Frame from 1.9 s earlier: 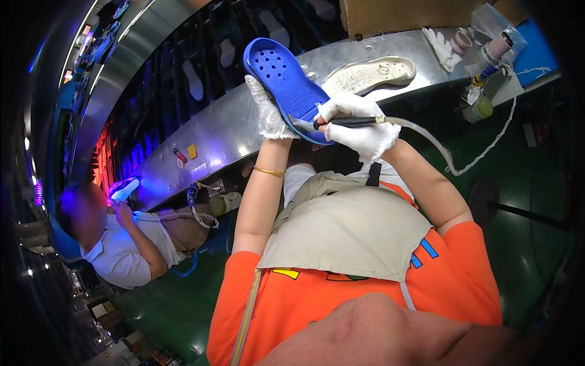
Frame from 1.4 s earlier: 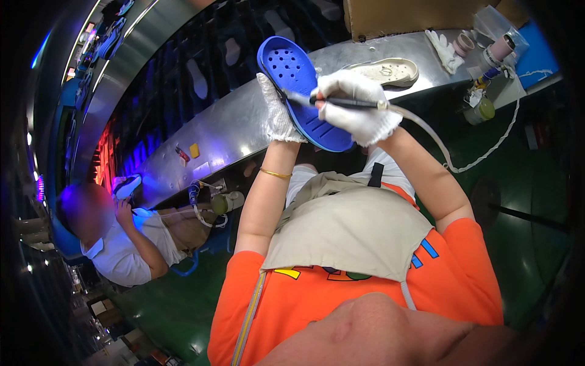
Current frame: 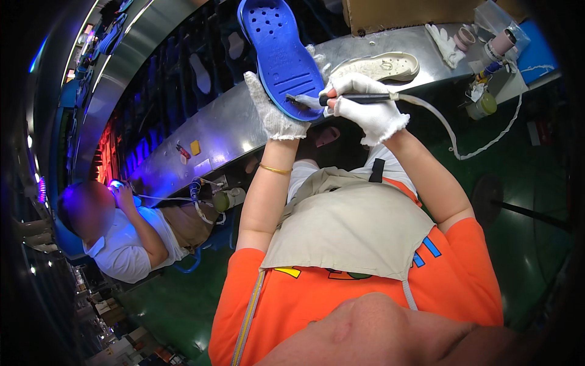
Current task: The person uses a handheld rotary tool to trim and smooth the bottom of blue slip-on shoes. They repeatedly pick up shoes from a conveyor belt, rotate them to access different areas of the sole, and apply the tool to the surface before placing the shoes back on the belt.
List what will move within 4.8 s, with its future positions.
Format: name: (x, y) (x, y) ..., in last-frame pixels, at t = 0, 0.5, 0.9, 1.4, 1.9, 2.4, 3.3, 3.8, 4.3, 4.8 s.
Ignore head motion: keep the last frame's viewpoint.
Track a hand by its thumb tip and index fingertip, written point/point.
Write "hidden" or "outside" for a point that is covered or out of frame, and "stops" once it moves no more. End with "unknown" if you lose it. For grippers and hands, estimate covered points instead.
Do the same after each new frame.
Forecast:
black pen-style brush tool with hose: (349, 99) (355, 111) (355, 109) (353, 108) (359, 96) (361, 105) (347, 101) (350, 96) (357, 101) (358, 86)
blue shoe sole: (283, 57) (291, 54) (295, 49) (319, 51) (332, 73) (323, 60) (308, 83) (304, 88) (301, 89) (292, 92)
left hand: (244, 76)/(289, 48) (251, 63)/(294, 46) (256, 56)/(301, 40) (277, 45)/(311, 45) (317, 52)/(333, 64) (289, 50)/(324, 51) (279, 89)/(311, 76) (272, 86)/(312, 74) (266, 93)/(301, 80) (282, 96)/(313, 83)
right hand: (332, 104)/(329, 99) (337, 121)/(335, 113) (342, 117)/(338, 110) (341, 118)/(338, 110) (350, 112)/(348, 106) (347, 115)/(343, 111) (328, 105)/(328, 101) (336, 104)/(334, 94) (352, 115)/(348, 106) (354, 80)/(352, 72)

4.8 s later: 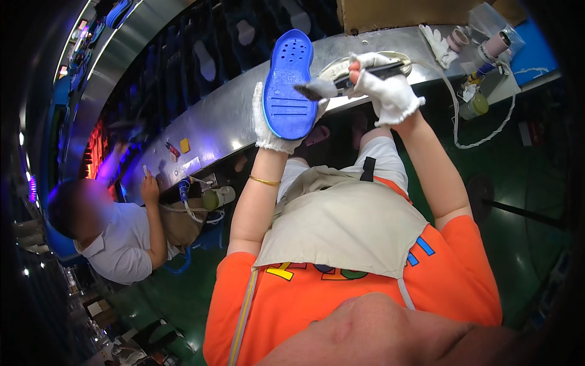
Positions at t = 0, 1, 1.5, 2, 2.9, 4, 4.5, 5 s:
black pen-style brush tool with hose: (358, 78) (369, 69) (401, 66) (372, 71) (367, 85) (341, 131) (354, 131) (347, 96)
blue shoe sole: (291, 85) (293, 83) outside outside hidden hidden hidden hidden
blue shoe sole: hidden hidden (117, 7) (125, 4) (274, 104) (311, 122) (315, 111) (281, 65)
left hand: (283, 86)/(312, 76) (251, 75)/(300, 64) unknown
right hand: (355, 72)/(353, 65) (365, 70)/(365, 59) (400, 67)/(404, 59) (364, 79)/(369, 67) (355, 87)/(359, 73) (325, 138)/(329, 131) (330, 137)/(334, 129) (325, 99)/(315, 103)

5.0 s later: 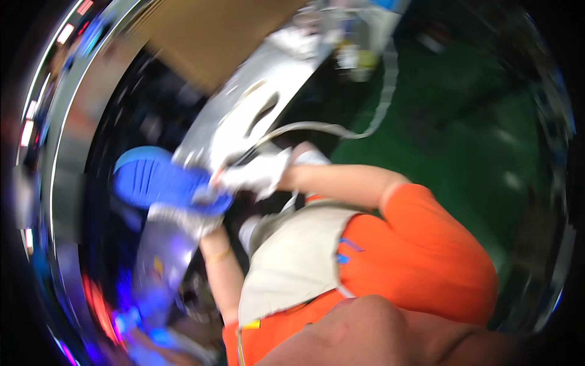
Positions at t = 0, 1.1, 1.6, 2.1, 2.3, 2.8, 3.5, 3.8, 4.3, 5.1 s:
black pen-style brush tool with hose: (233, 165) (241, 167) (228, 159) (236, 150) (230, 148) (223, 164) (239, 182) (241, 147) (245, 181) (256, 178)
blue shoe sole: (169, 183) (176, 173) (181, 175) (174, 179) (145, 194) (214, 185) (190, 181) (193, 174) (177, 165) (168, 164)
left hand: (153, 214)/(177, 158) (158, 174)/(193, 146) (163, 151)/(194, 147) (152, 160)/(183, 151) (117, 202)/(141, 161) (186, 184)/(207, 156) (162, 191)/(180, 157) (174, 194)/(192, 159) (165, 192)/(181, 154) (148, 181)/(168, 144)
right hand: (217, 181)/(213, 187) (238, 186)/(235, 183) (227, 172)/(224, 168) (232, 166)/(228, 162) (229, 162)/(219, 154) (217, 174)/(209, 163) (231, 192)/(223, 184) (229, 162)/(224, 154) (236, 190)/(230, 183) (246, 192)/(242, 187)

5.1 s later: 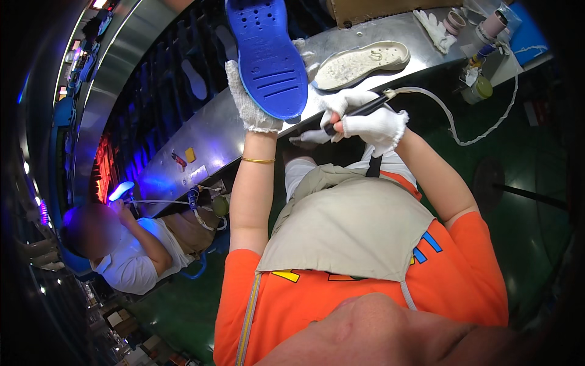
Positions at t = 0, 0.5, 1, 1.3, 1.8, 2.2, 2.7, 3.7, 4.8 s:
black pen-style brush tool with hose: (352, 115) (332, 101) (356, 87) (370, 77) (342, 113) (326, 113) (350, 49) (397, 39) (349, 64)
blue shoe sole: (269, 53) (307, 59) (319, 85) (322, 82) (292, 66) (291, 72) (303, 79) outside outside
blue shoe sole: hidden hidden hidden hidden hidden hidden hidden (78, 55) (91, 46)
left hand: (229, 65)/(269, 40) (273, 48)/(303, 50) (303, 55)/(322, 70) (301, 53)/(324, 69) (261, 73)/(294, 60) (285, 87)/(292, 71) (275, 82)/(306, 67) unknown
right hand: (335, 124)/(332, 117) (327, 113)/(318, 107) (347, 107)/(335, 100) (364, 98)/(355, 91) (329, 121)/(324, 117) (314, 118)/(312, 111) (328, 52)/(325, 49) (380, 43)/(381, 32) (335, 74)/(333, 63)

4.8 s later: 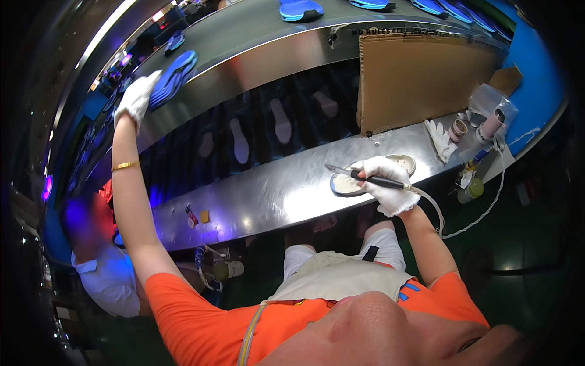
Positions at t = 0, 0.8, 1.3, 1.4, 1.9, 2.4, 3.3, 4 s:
black pen-style brush tool with hose: (373, 179) (376, 193) (356, 211) (363, 207) (353, 237) (368, 232) (354, 215) (355, 205)
blue shoe sole: (173, 79) (305, 199) (340, 222) (339, 223) (329, 224) (331, 217) (313, 186) (322, 185)
left hand: (157, 78)/(160, 75) (276, 177)/(311, 168) (306, 199)/(334, 186) (300, 198)/(332, 187) (293, 192)/(327, 189) (301, 208)/(341, 206) (267, 187)/(322, 161) (310, 154)/(326, 168)
right hand: (361, 185)/(362, 177) (362, 196)/(365, 180) (345, 209)/(346, 198) (349, 210)/(351, 196) (347, 240)/(347, 232) (354, 235)/(357, 229) (342, 225)/(340, 217) (345, 217)/(342, 211)

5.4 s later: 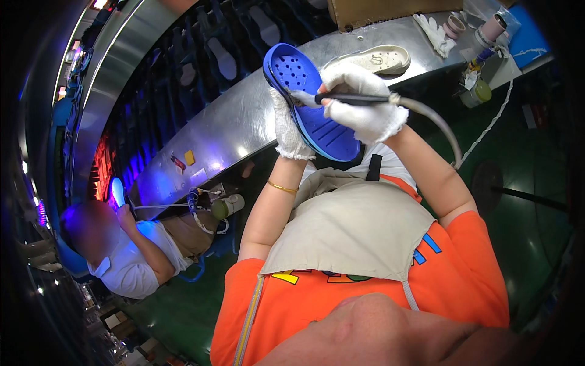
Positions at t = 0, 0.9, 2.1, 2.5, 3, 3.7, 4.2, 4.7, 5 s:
black pen-style brush tool with hose: (346, 99) (356, 91) (346, 111) (342, 113) (347, 92) (372, 76) (347, 85) (335, 64) (348, 40)
blue shoe sole: (309, 104) (294, 80) (275, 60) (291, 60) (318, 79) (317, 75) (295, 72) (298, 79) (299, 79)
left hand: (271, 91)/(307, 75) (254, 95)/(293, 70) (233, 70)/(277, 47) (247, 57)/(286, 47) (295, 54)/(312, 64) (287, 53)/(322, 61) (277, 80)/(306, 66) (274, 81)/(300, 63) (273, 83)/(304, 67)
right hand: (327, 107)/(325, 91) (339, 100)/(336, 90) (332, 124)/(328, 118) (333, 124)/(331, 114) (338, 117)/(331, 107) (363, 94)/(352, 86) (328, 99)/(326, 94) (313, 69)/(314, 63) (323, 42)/(323, 39)

